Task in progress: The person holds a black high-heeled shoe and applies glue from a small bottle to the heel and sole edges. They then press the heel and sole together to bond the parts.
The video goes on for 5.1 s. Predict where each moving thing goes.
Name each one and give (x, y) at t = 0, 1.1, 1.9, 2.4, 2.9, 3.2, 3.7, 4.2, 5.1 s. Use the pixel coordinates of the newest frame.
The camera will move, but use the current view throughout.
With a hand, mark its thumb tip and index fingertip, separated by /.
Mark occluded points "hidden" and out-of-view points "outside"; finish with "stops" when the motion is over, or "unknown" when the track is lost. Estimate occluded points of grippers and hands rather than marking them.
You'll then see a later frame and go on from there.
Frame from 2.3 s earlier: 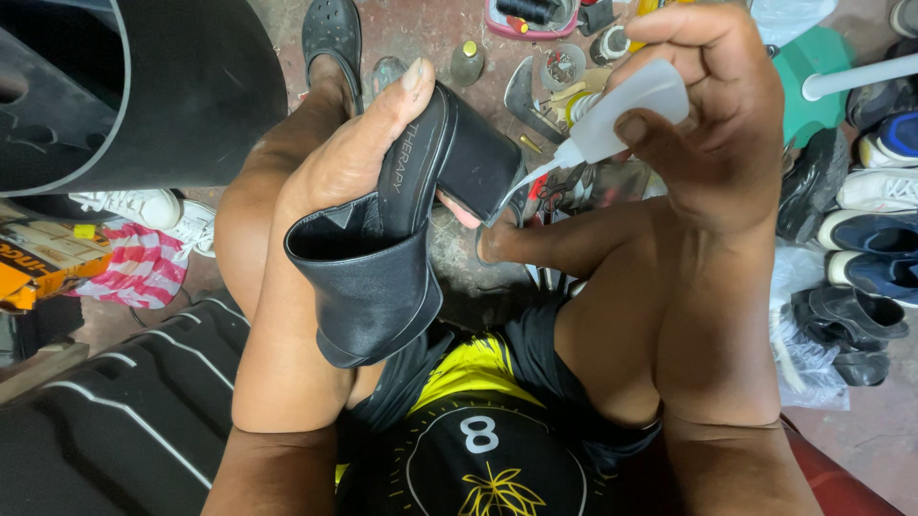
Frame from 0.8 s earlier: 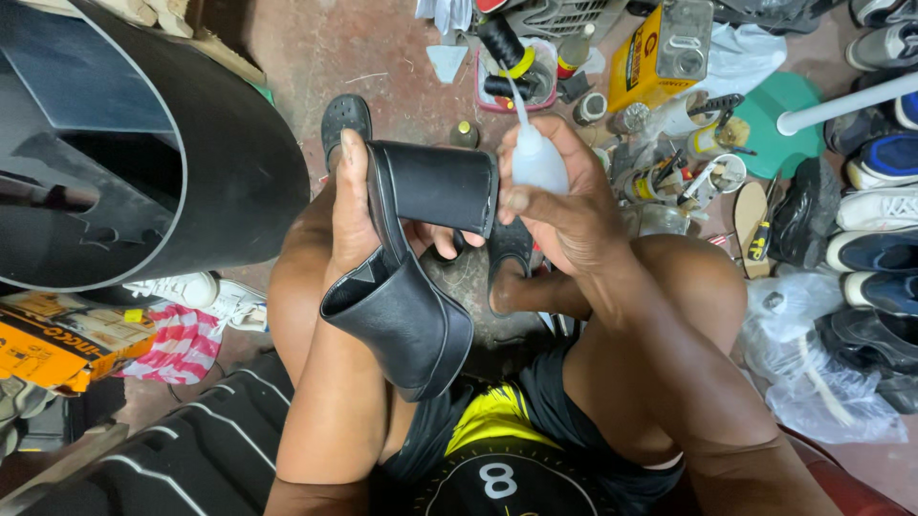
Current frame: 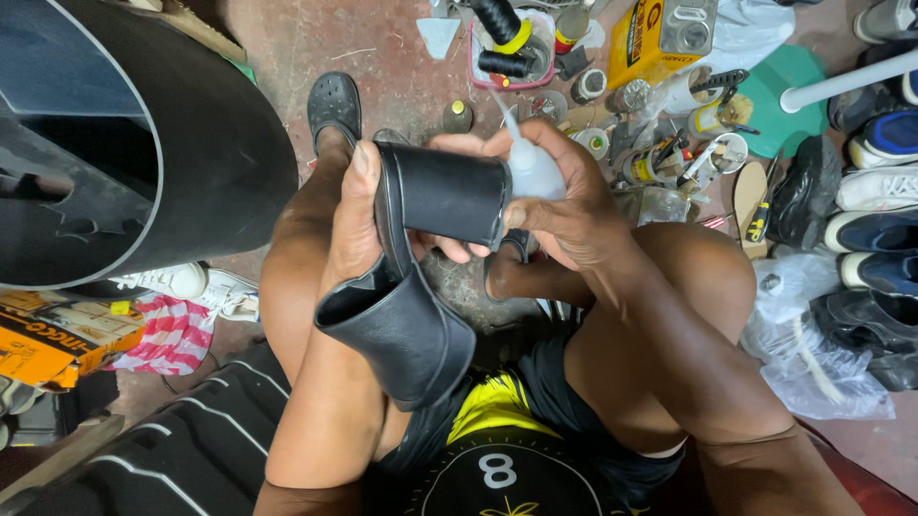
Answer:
black high-heeled mule shoe: (409, 258) (414, 254) (427, 263) (432, 260) (464, 243) (464, 229) stops
small white glue bottle with nozzle: (532, 169) (527, 169) (535, 174) (539, 171) (604, 146) (639, 137) (626, 161) (613, 165) (616, 160)
left hand: (345, 141)/(485, 162) (363, 130)/(472, 141) (361, 231)/(508, 158) (348, 223)/(512, 148) (469, 300)/(468, 160) (503, 290)/(456, 148) (507, 282)/(452, 144) stops
right hand: (508, 216)/(499, 151) (495, 222)/(486, 133) (518, 214)/(489, 153) (527, 198)/(489, 146) (584, 164)/(601, 128) (620, 154)/(654, 115) (612, 178)/(622, 139) (588, 182)/(605, 140) (596, 177)/(612, 141)

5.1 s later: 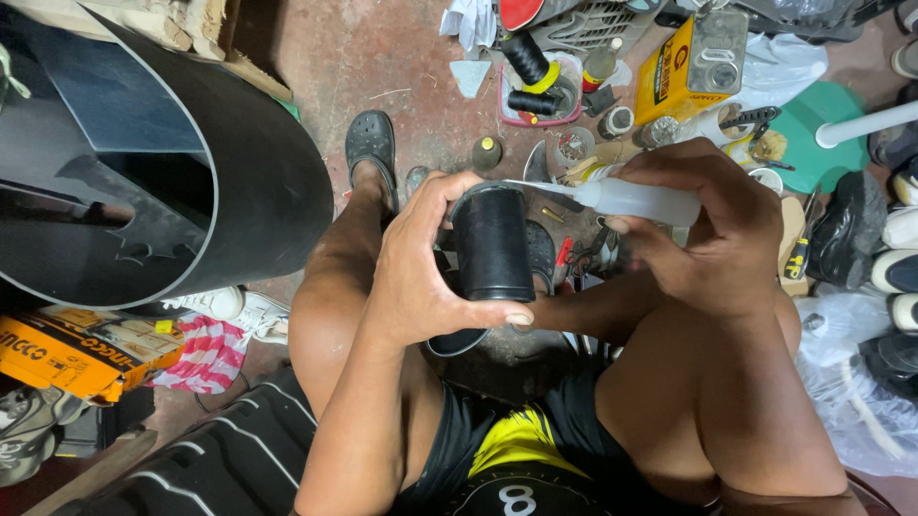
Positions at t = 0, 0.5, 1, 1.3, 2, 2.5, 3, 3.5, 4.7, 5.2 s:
left hand: (529, 315)/(481, 185) (530, 315)/(482, 185) (530, 316)/(482, 185) (529, 316)/(481, 185) (528, 315)/(481, 184) (529, 317)/(482, 187) (513, 321)/(484, 197) (487, 307)/(477, 174) stops
right hand: (620, 216)/(635, 183) (604, 217)/(620, 184) (603, 217)/(621, 184) (604, 217)/(622, 184) (605, 217)/(625, 184) (608, 218)/(627, 185) (615, 218)/(633, 182) (630, 214)/(654, 182) (611, 221)/(635, 193) (611, 220)/(636, 188)

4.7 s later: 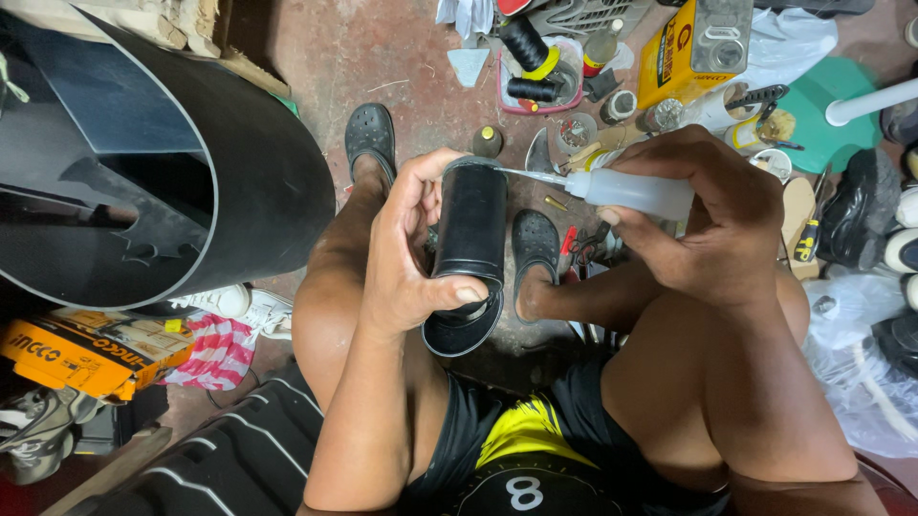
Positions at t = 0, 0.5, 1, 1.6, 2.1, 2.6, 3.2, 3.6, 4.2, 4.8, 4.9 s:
black high-heeled mule shoe: (468, 252) (469, 253) (456, 260) (474, 271) (472, 283) (489, 262) (501, 255) (498, 263) (504, 255) (498, 242) (490, 239)
small white glue bottle with nozzle: (633, 192) (635, 192) (650, 154) (571, 168) (567, 185) (596, 158) (586, 158) (587, 158) (596, 152) (583, 148) (573, 142)
left hand: (479, 293)/(463, 159) (479, 289)/(463, 162) (402, 276)/(461, 156) (378, 280)/(505, 170) (415, 312)/(514, 193) (501, 319)/(497, 161) (538, 305)/(500, 156) (531, 306)/(506, 188) (532, 297)/(496, 155) (531, 278)/(463, 125) (521, 277)/(446, 123)
right hand: (607, 205)/(630, 176) (607, 204)/(631, 170) (633, 173)/(661, 134) (544, 199)/(553, 146) (546, 224)/(540, 179) (573, 187)/(568, 146) (559, 174)/(559, 141) (566, 170)/(563, 144) (574, 165)/(572, 136) (570, 154)/(571, 137) (558, 149)/(563, 133)

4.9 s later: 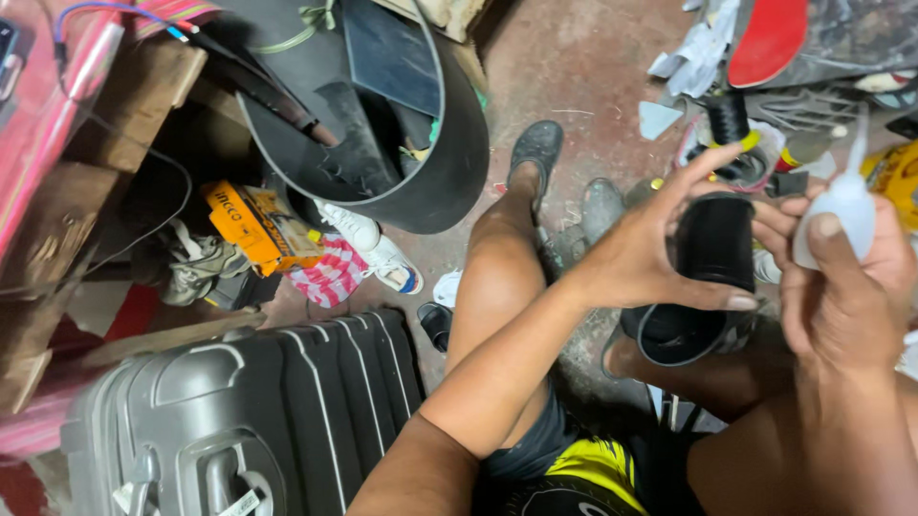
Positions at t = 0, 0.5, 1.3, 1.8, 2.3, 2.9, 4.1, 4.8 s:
black high-heeled mule shoe: (706, 269) (712, 256) (717, 230) (666, 213) (583, 308) (614, 325) (597, 353) (579, 350)
small white glue bottle with nozzle: (839, 218) (830, 217) (806, 163) (807, 139) (768, 161) (688, 225) (726, 226) (638, 270)
left hand: (738, 311)/(732, 154) (729, 310)/(715, 149) (695, 249)/(683, 118) (651, 270)/(631, 110) (623, 369)/(603, 187) (635, 396)/(646, 212) (619, 415)/(656, 257) (614, 417)/(562, 284)
right hand: (825, 218)/(825, 207) (831, 218)/(829, 205) (801, 201)/(777, 203) (830, 137)/(810, 132) (768, 175)/(752, 154) (685, 219)/(672, 199) (739, 217)/(711, 209) (621, 273)/(622, 254)

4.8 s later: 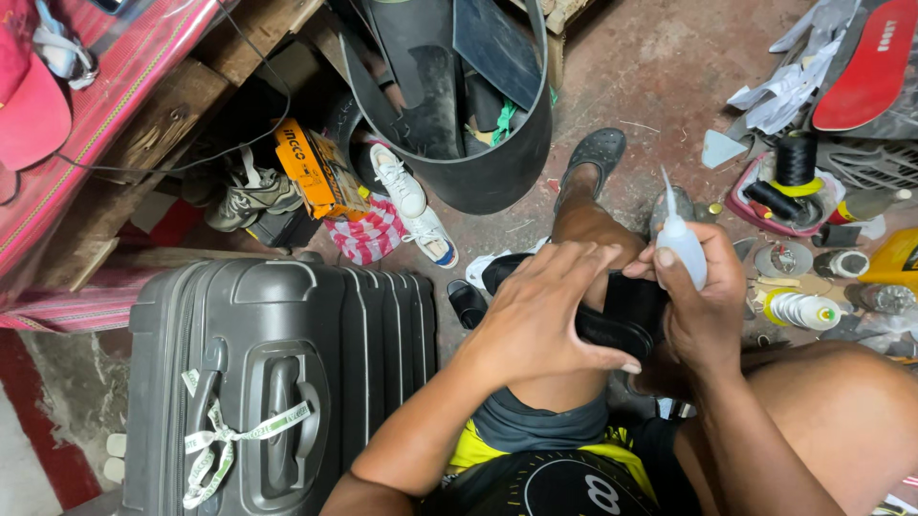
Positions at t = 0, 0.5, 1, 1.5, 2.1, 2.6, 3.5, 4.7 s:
black high-heeled mule shoe: (610, 312) (558, 296) (557, 292) (537, 260) (576, 196) (578, 200) (583, 201) (591, 186)
small white glue bottle with nozzle: (680, 252) (671, 252) (657, 280) (768, 264) (806, 295) (798, 292) (784, 289) (775, 284)
left hand: (636, 372)/(613, 241) outside (541, 298)/(608, 336) (608, 355)/(622, 295) (638, 275)/(654, 197) (650, 293)/(659, 212) (665, 293)/(666, 216) (671, 274)/(667, 209)
right hand: (663, 251)/(666, 235) (651, 264)/(654, 246) (638, 282)/(642, 264) (762, 277)/(769, 251) (777, 296)/(820, 275) (769, 288)/(815, 263) (753, 288)/(799, 262) (752, 283)/(794, 260)

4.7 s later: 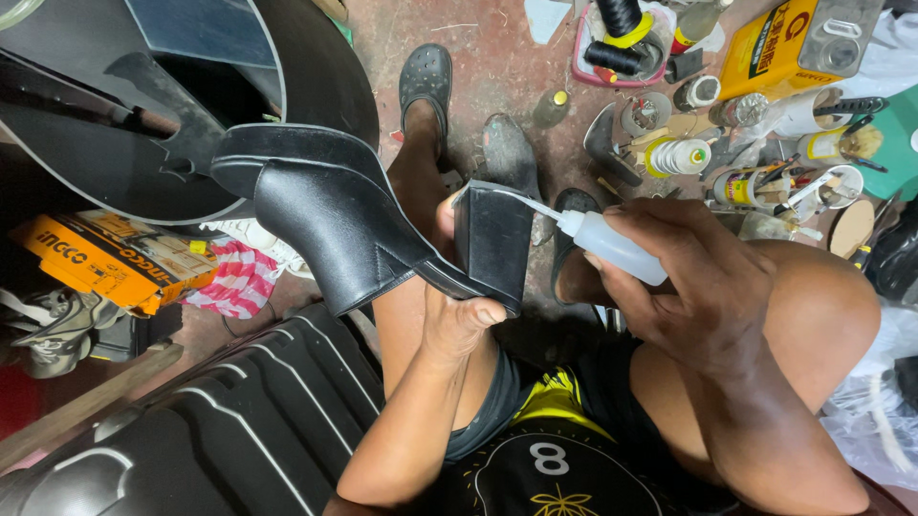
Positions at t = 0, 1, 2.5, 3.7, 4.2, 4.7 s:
black high-heeled mule shoe: (373, 234) (374, 222) (393, 221) (399, 221) (403, 210) (450, 193)
small white glue bottle with nozzle: (614, 245) (616, 244) (627, 244) (628, 243) (684, 212) (607, 188)
left hand: (491, 322)/(483, 190) (466, 309)/(472, 181) (506, 320)/(501, 195) (513, 319)/(508, 196) (502, 310)/(507, 194) (519, 293)/(525, 205)
right hand: (594, 247)/(620, 215) (599, 247)/(623, 213) (600, 248)/(630, 210) (602, 246)/(634, 209) (651, 218)/(681, 191) (612, 188)/(603, 161)

